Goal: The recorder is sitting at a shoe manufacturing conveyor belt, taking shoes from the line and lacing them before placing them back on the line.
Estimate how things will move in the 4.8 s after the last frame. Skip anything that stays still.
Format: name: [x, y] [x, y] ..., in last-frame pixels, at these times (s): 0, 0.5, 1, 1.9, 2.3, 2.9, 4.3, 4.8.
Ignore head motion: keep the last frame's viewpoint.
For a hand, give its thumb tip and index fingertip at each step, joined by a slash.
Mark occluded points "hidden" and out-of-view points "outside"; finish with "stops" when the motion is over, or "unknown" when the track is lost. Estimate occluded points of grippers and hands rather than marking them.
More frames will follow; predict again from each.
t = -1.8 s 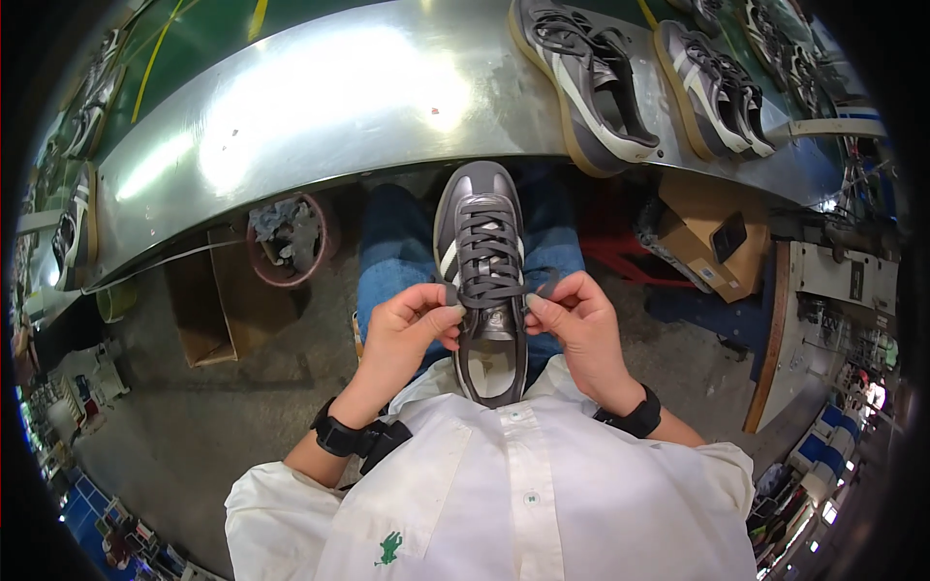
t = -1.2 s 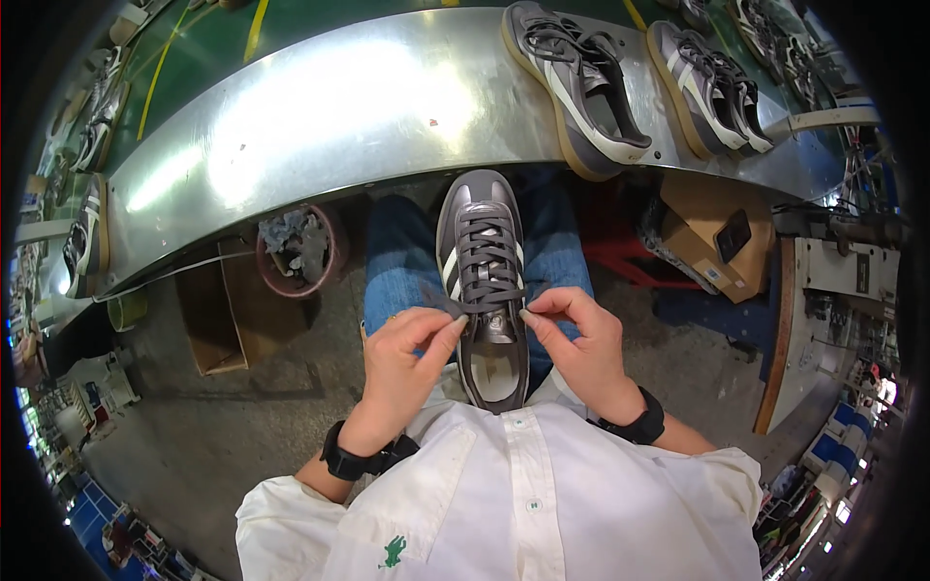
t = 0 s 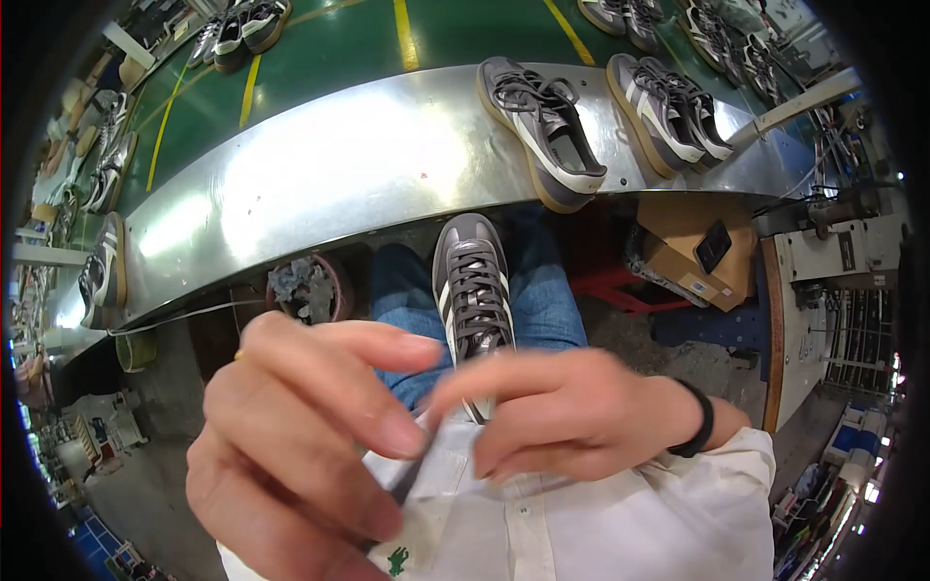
grey sneaker with white stripes: [474, 308] [474, 304] [470, 302] [467, 289] [456, 292] [461, 306] [275, 151] [275, 151]
grey sneaker with white stripes: [542, 131] [542, 131] [542, 131] [542, 131] [542, 131] [542, 131] [477, 307] [480, 309]
left hand: outside/[364, 561] [543, 454]/[544, 442] [541, 440]/[557, 419] [418, 249]/[413, 274] [406, 361]/[403, 380] [469, 376]/[445, 324] [486, 361]/[446, 303] [475, 337]/[463, 304]
right hand: [518, 460]/[515, 453] [503, 322]/[504, 294] [506, 319]/[504, 301] [486, 389]/[494, 384] [478, 343]/[438, 323] [491, 366]/[502, 286] [504, 370]/[515, 316] [514, 332]/[511, 312]

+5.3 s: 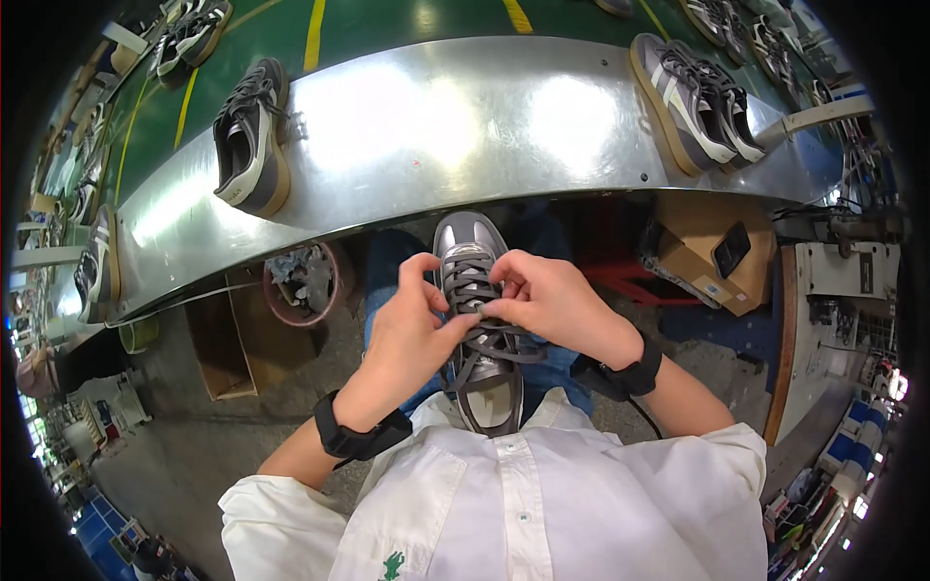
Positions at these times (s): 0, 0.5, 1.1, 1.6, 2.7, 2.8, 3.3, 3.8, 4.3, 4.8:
grey sneaker with white stripes: [478, 320] [482, 319] [482, 320] [481, 323] [480, 323] [482, 324] [483, 328] [492, 372] [494, 412] [482, 322]
left hand: [460, 315]/[431, 265] [458, 314]/[428, 273] [491, 360]/[475, 348] [375, 375]/[372, 383] [405, 362]/[411, 359] [408, 355]/[408, 344] [476, 392]/[466, 381] [575, 403]/[585, 318] [601, 254]/[607, 254] [463, 404]/[464, 395]
right hand: [500, 301]/[501, 280] [509, 303]/[512, 287] [546, 317]/[535, 309] [494, 337]/[499, 320] [589, 352]/[593, 344] [584, 347]/[588, 337] [551, 385]/[547, 381] [660, 407]/[647, 374] [521, 379]/[508, 365] [553, 370]/[514, 355]

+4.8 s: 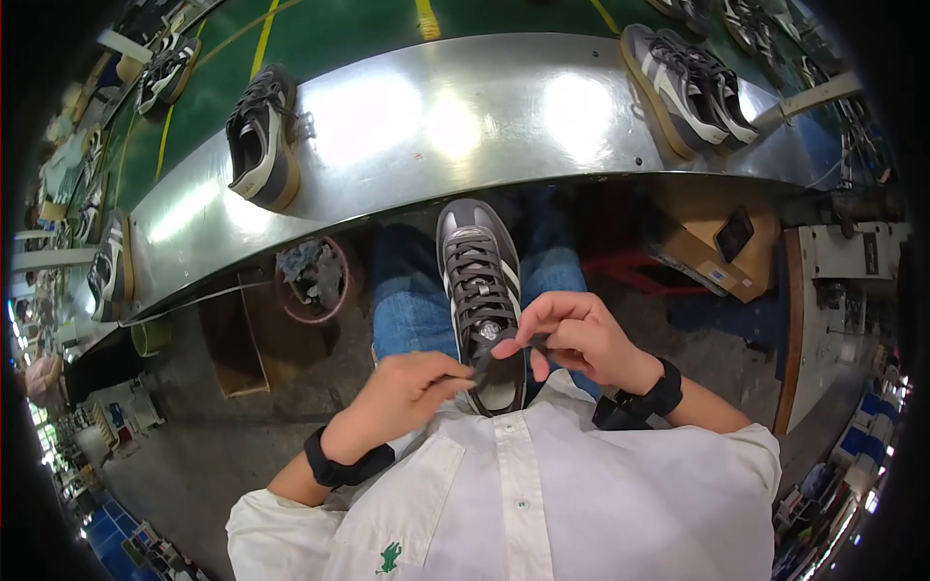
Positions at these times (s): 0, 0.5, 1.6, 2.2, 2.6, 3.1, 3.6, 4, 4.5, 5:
grey sneaker with white stripes: [263, 138] [263, 138] [263, 138] [263, 138] [258, 116] [254, 10] outside stops
grey sneaker with white stripes: [482, 302] [485, 301] [484, 305] [492, 296] [369, 136] [290, 26] outside stops
grey sneaker with white stripes: outside outside outside outside outside outside outside [530, 33] [499, 92] [565, 206]
grey sneaker with white stripes: outside outside outside outside outside outside outside outside [568, 88] [623, 108]
left hand: [465, 381]/[467, 373] [485, 355]/[489, 363] [469, 323]/[463, 322] [476, 347]/[457, 301] [305, 162]/[282, 136] [257, 15]/outside outside [517, 18]/[537, 12] [497, 122]/[472, 110] [539, 262]/[515, 222]
right hand: [552, 345]/[513, 330] [525, 330]/[475, 283] [511, 371]/[525, 351] [528, 363]/[538, 293] [445, 223]/[440, 181] [593, 148]/[585, 144] [592, 164]/[586, 160] [631, 131]/[631, 121] [608, 130]/[601, 107] [569, 276]/[577, 226]

